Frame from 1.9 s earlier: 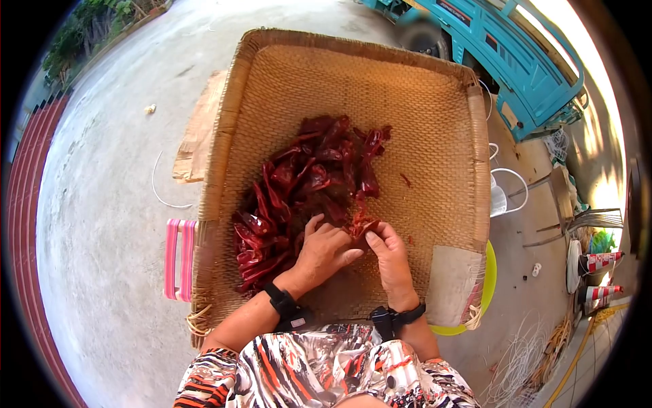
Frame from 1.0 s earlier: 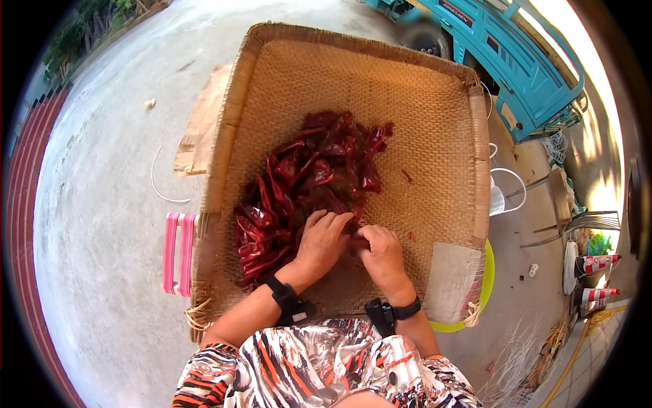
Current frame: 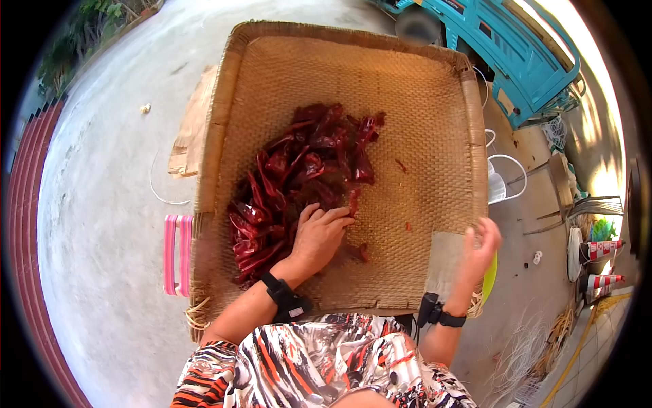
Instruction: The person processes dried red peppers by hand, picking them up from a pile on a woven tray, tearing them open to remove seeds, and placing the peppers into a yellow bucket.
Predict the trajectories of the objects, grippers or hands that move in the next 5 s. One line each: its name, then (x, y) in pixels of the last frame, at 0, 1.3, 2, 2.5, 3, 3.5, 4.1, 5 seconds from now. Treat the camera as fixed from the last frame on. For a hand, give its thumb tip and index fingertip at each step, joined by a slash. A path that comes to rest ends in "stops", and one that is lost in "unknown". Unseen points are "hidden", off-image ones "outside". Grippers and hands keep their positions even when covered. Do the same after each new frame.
thin dried red pepper piece: (357, 252) (355, 242) (362, 230) (495, 234) hidden hidden hidden hidden
pointed dried red pepper: (363, 167) (363, 167) (363, 167) (363, 167) (360, 162) (342, 214) (391, 212) hidden
dried red pepper piece: hidden hidden hidden hidden hidden hidden (347, 218) (464, 208)
left hand: (341, 231)/(351, 223) (351, 245)/(350, 236) (347, 234)/(350, 221) (348, 239)/(352, 227) (348, 236)/(340, 233) (332, 210)/(325, 202) (324, 208)/(324, 196) (343, 226)/(343, 212)
right hand: (470, 231)/(481, 219) (446, 223)/(455, 209) (360, 232)/(362, 225) (494, 238)/(507, 232) (355, 170)/(371, 146) (349, 220)/(352, 206) (392, 211)/(391, 207) (462, 214)/(469, 204)

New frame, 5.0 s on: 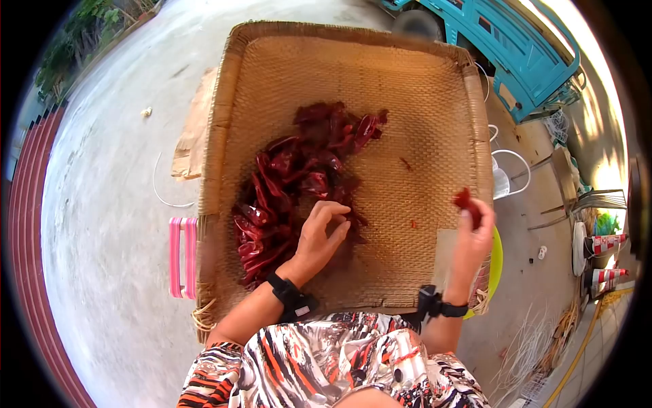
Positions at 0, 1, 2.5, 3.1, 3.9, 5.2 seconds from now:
slender dried red pepper: hidden (350, 211) (511, 223) hidden hidden hidden
wrinkled dried red pepper: (370, 125) (370, 125) (370, 125) (369, 127) (362, 216) hidden
left hand: (347, 226)/(347, 211) (336, 216)/(336, 203) (350, 236)/(353, 220) (348, 238)/(351, 223) (356, 238)/(352, 202) (344, 223)/(346, 212)
right hand: (466, 211)/(473, 201) (353, 224)/(353, 218) (510, 227)/(519, 222) (363, 133)/(380, 125) (355, 220)/(357, 205) (353, 183)/(357, 168)

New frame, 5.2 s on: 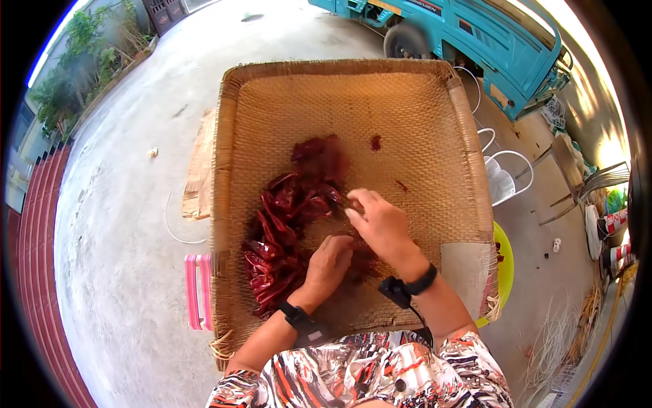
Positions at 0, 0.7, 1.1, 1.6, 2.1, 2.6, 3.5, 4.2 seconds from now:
long dried red pepper: (339, 199) (348, 243) (406, 220) hidden hidden hidden hidden hidden
thin red pepper strip: hidden hidden hidden hidden (369, 262) (515, 236) hidden hidden
broad glossy dried red pepper: (314, 207) (314, 207) (314, 207) (314, 207) (314, 207) (318, 215) (387, 223) hidden
glossy dried red pepper: hidden hidden hidden hidden hidden hidden (319, 214) (342, 230)
left hand: (347, 250)/(349, 239) (325, 235)/(336, 232) (341, 243)/(348, 241) (359, 270)/(358, 258) (365, 272)/(363, 266) (322, 242)/(314, 220) (327, 242)/(323, 227) (335, 244)/(336, 232)
right hand: (351, 212)/(353, 197) (370, 253)/(370, 241) (422, 235)/(423, 227) (458, 241)/(450, 235) (377, 257)/(372, 259) (510, 242)/(507, 235) (408, 233)/(402, 230) (448, 237)/(443, 232)

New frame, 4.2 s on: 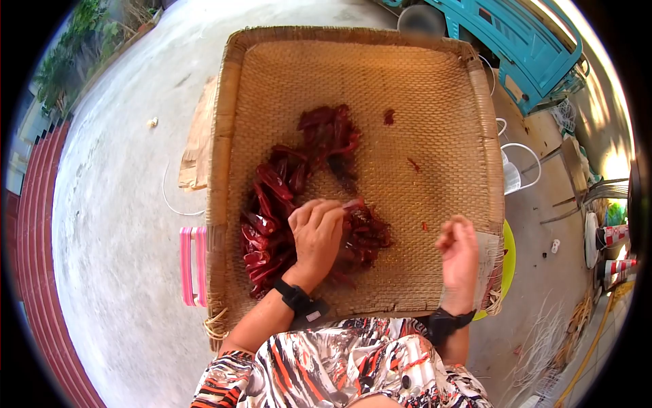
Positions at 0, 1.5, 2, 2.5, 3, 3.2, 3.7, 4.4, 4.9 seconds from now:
glossy dried red pepper: (348, 207) (357, 229) (525, 233) hidden hidden hidden hidden hidden hidden
small red pepper scrap: hidden hidden hidden (387, 233) (416, 225) (509, 229) hidden hidden hidden
left hand: (340, 222)/(342, 209) (355, 236)/(351, 214) (357, 237)/(362, 223) (360, 238)/(361, 228) (352, 228)/(353, 218) (346, 229)/(353, 218) (347, 234)/(360, 219) (361, 242)/(365, 229) (368, 251)/(365, 236)
right hand: (460, 225)/(454, 218) (366, 247)/(365, 239) (522, 242)/(515, 233) (393, 238)/(392, 227) (427, 222)/(421, 222) (511, 236)/(506, 229) (391, 231)/(398, 221) (381, 240)/(382, 232) (501, 234)/(508, 228)

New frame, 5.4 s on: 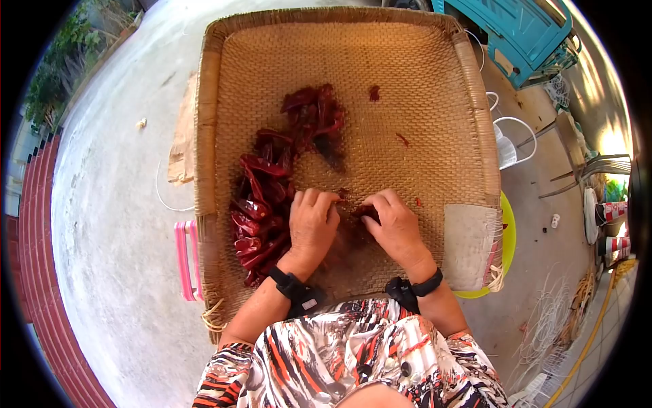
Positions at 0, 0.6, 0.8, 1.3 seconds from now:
dark red pepper scraps: (366, 212) (403, 206) (482, 197) hidden
left hand: (333, 207)/(333, 198) (352, 225)/(353, 216) (364, 240)/(361, 222) (359, 236)/(358, 226)
right hand: (367, 218)/(370, 203) (398, 206)/(404, 199) (480, 199)/(487, 196) (429, 214)/(438, 196)

